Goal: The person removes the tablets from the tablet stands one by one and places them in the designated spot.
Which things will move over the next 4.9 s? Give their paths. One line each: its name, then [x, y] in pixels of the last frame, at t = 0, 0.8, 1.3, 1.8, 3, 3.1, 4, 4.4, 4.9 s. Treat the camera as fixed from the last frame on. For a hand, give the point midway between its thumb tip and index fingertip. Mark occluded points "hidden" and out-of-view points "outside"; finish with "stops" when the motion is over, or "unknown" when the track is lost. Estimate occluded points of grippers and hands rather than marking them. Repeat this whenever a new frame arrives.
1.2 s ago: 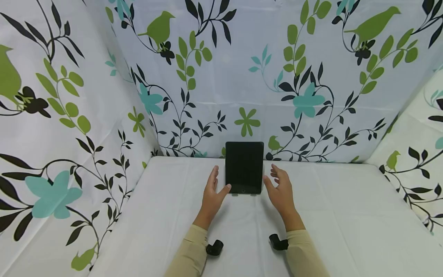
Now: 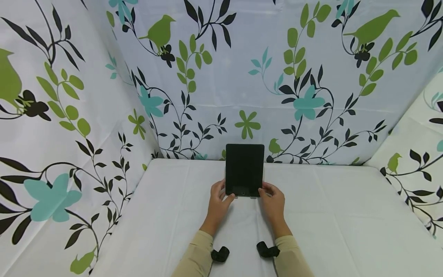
black tablet: [244, 170] [245, 170] [244, 171] [239, 168] [201, 162] [200, 166] [198, 186] stops
left hand: [226, 185] [227, 187] [226, 188] [220, 184] [181, 174] [179, 175] [179, 194] [181, 198] [180, 201]
right hand: [257, 185] [257, 189] [257, 190] [254, 187] [216, 179] [214, 181] [210, 197] [206, 208] [205, 205]

